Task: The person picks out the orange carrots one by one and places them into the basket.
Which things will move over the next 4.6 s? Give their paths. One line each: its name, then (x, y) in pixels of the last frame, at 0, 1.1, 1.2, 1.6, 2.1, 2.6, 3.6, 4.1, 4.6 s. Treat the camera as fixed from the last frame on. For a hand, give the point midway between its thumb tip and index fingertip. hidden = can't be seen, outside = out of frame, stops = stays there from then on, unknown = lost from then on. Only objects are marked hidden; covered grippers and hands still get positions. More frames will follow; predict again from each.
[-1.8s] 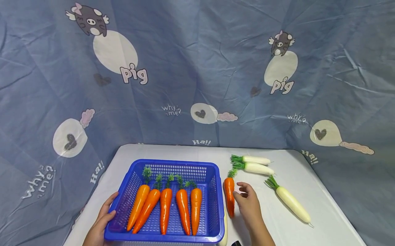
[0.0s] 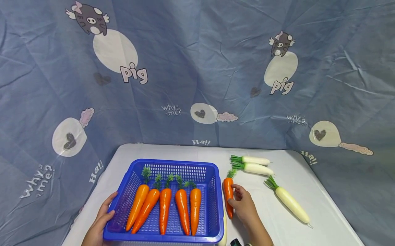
orange carrot with green top: (229, 193) (231, 192) (231, 192) (231, 191) (231, 191) (231, 190) (231, 185) (229, 183) (224, 183)
right hand: (225, 193) (228, 192) (228, 191) (229, 191) (229, 192) (230, 191) (230, 186) (229, 183) (223, 184)

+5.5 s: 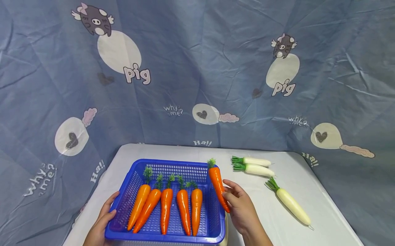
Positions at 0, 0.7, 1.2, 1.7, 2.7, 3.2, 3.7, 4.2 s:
orange carrot with green top: (218, 186) (210, 187) (203, 189) (195, 191) (185, 192) (185, 194) (177, 206) (176, 206)
right hand: (218, 186) (210, 188) (202, 189) (194, 191) (184, 192) (184, 195) stops

